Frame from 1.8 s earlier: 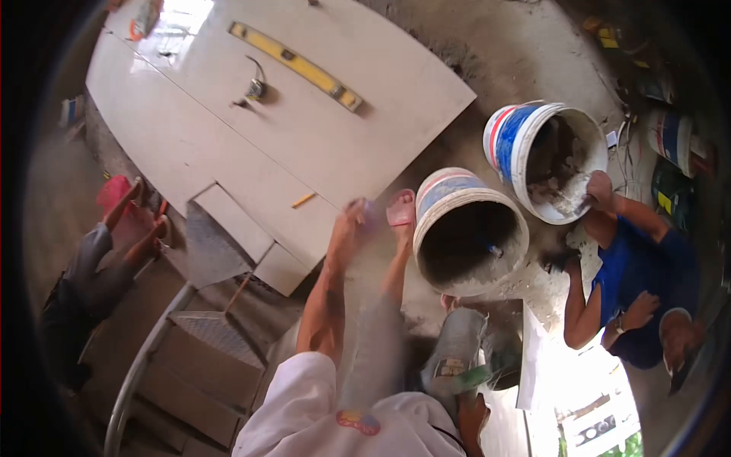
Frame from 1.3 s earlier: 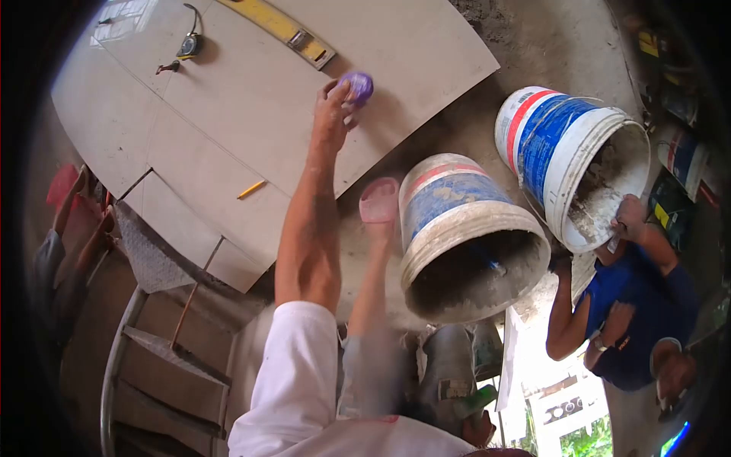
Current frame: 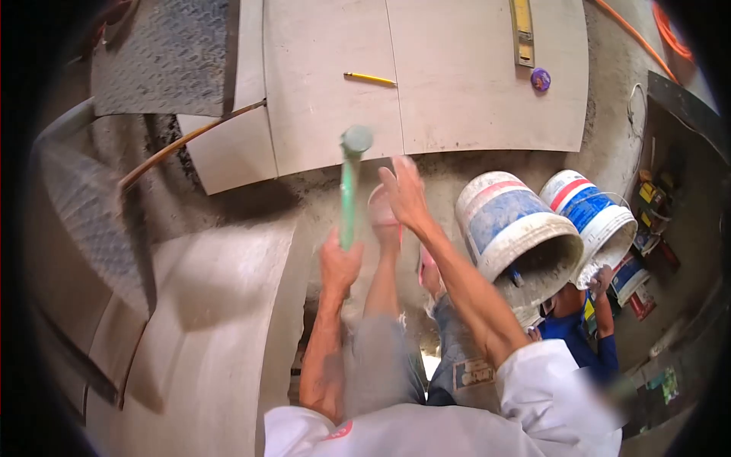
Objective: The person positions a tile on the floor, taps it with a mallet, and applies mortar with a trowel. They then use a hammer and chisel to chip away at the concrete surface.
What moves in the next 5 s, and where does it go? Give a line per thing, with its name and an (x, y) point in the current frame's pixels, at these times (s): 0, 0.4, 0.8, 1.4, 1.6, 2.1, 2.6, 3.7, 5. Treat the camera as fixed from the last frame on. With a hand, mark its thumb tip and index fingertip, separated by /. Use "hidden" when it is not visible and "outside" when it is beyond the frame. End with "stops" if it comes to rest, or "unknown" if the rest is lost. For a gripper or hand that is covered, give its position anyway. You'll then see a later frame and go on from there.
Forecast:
green rubber mallet: (351, 183) (316, 169) (321, 143) (312, 171) (316, 177) (343, 167) (328, 145) (339, 194) (339, 194)
yellow pencil: (370, 79) (358, 77) (489, 75) (510, 85) stops
left hand: (360, 245)/(350, 236) (350, 205)/(345, 206) (360, 174)/(355, 178) (352, 199)/(348, 203) (349, 206)/(341, 210) (356, 200)/(344, 204) (342, 178)/(329, 185) (332, 211)/(313, 209) (303, 151)/(273, 159)
right hand: (381, 173)/(389, 153) (379, 86)/(377, 77) (453, 96)/(476, 95) (393, 134)/(410, 119) (401, 129)/(408, 120) (415, 118)/(409, 122) (414, 117)/(410, 124) (413, 116)/(416, 115) (453, 115)/(458, 109)

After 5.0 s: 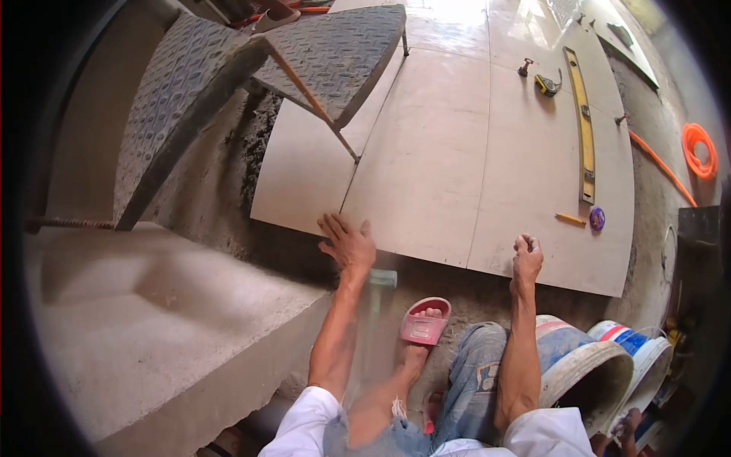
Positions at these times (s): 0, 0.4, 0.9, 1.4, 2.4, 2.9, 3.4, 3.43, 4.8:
green rubber mallet: (377, 291) (377, 291) hidden hidden (398, 261) (410, 160) (404, 167) (404, 167) (377, 127)
left hand: (367, 221)/(334, 214) (407, 175)/(379, 157) (418, 132)/(391, 114) (423, 198)/(403, 172) (387, 306)/(370, 296) (401, 184)/(384, 174) (362, 190)/(341, 168) (363, 186)/(343, 165) (393, 152)/(384, 158)
right hand: (519, 238)/(522, 236) (489, 229)/(520, 208) unknown

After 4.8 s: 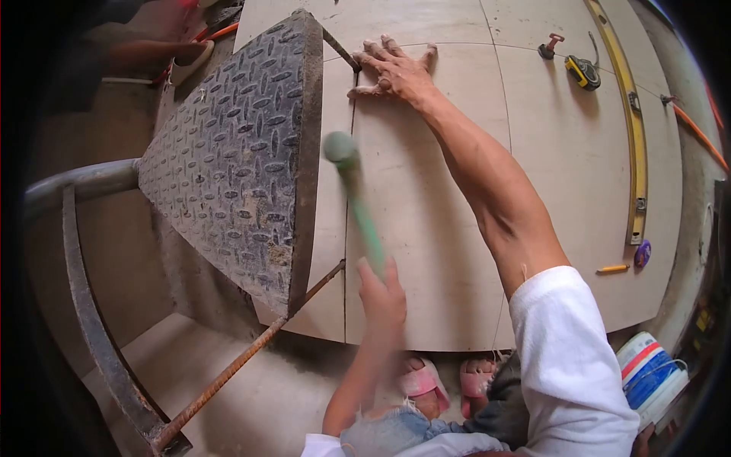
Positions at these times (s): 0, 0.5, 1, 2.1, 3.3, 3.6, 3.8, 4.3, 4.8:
green rubber mallet: (358, 203) (341, 195) (342, 189) (332, 202) (387, 216) (449, 203) (458, 210) (459, 232) (459, 232)
left hand: (387, 260)/(378, 263) (365, 236)/(363, 248) (365, 233)/(357, 239) (356, 235)/(341, 240) (410, 274)/(380, 258) (455, 274)/(429, 254) (457, 272)/(438, 254) (394, 307)/(356, 292) (381, 324)/(343, 318)

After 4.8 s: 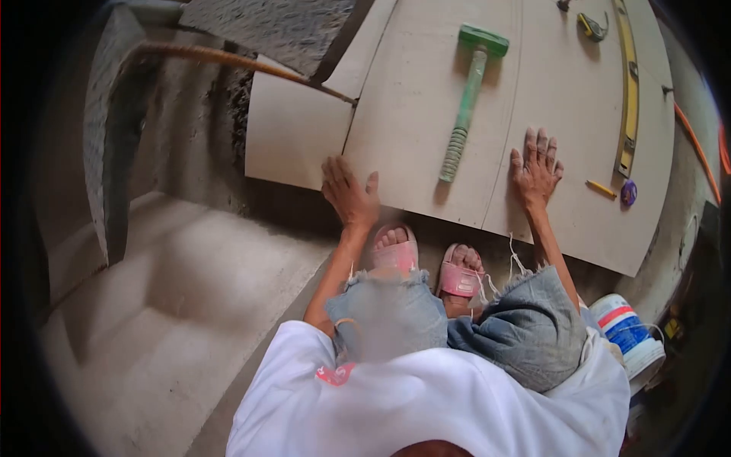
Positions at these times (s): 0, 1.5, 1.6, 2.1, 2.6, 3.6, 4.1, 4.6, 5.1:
left hand: (374, 176)/(339, 158) (431, 134)/(416, 106) (436, 90)/(423, 64) (441, 62)/(406, 42) (298, 164)/(268, 175) (346, 194)/(317, 188) (371, 189)/(341, 176) (292, 191)/(293, 198) (238, 147)/(233, 153)

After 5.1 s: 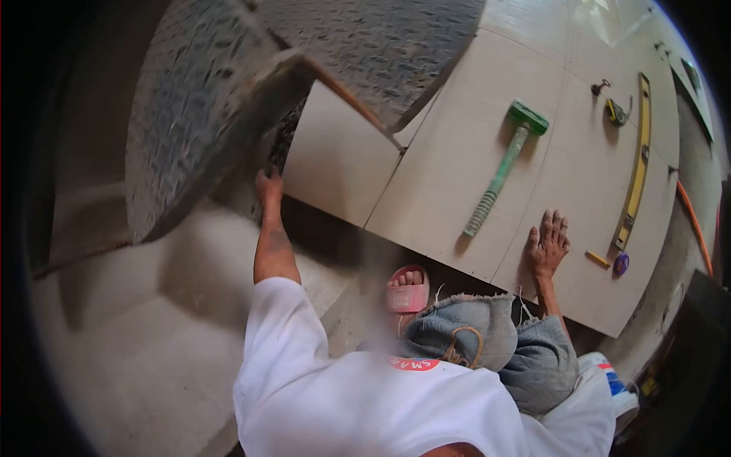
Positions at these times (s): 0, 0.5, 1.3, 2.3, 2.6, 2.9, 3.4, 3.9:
left hand: (274, 164)/(265, 168) (299, 159)/(276, 161) (315, 170)/(296, 160) (316, 165)/(300, 169) (417, 182)/(398, 168) (480, 225)/(476, 205) (604, 221)/(616, 222) unknown
right hand: (535, 229)/(550, 211) (555, 199)/(572, 186) (462, 48)/(479, 23) (563, 116)/(573, 106) (559, 173)/(563, 163) (525, 191)/(525, 193) (559, 253)/(572, 230) (569, 177)/(571, 159)

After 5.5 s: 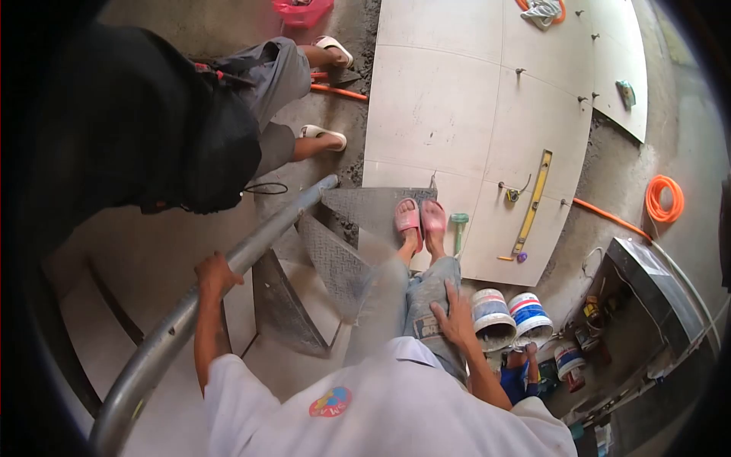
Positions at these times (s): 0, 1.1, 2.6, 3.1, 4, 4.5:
trowel with orange handle: (337, 77) (337, 77) (335, 91) (410, 164) (440, 261) (512, 248)
left hand: (238, 281)/(217, 258) (244, 231)/(235, 234) (364, 187)/(357, 182) (333, 227)/(322, 218) (442, 283)/(448, 266) (491, 281)/(489, 259)
right hand: (436, 305)/(450, 282) (365, 98)/(364, 94) (335, 98)/(341, 97) (423, 193)/(428, 192) (420, 368)/(424, 365) (379, 414)/(386, 414)

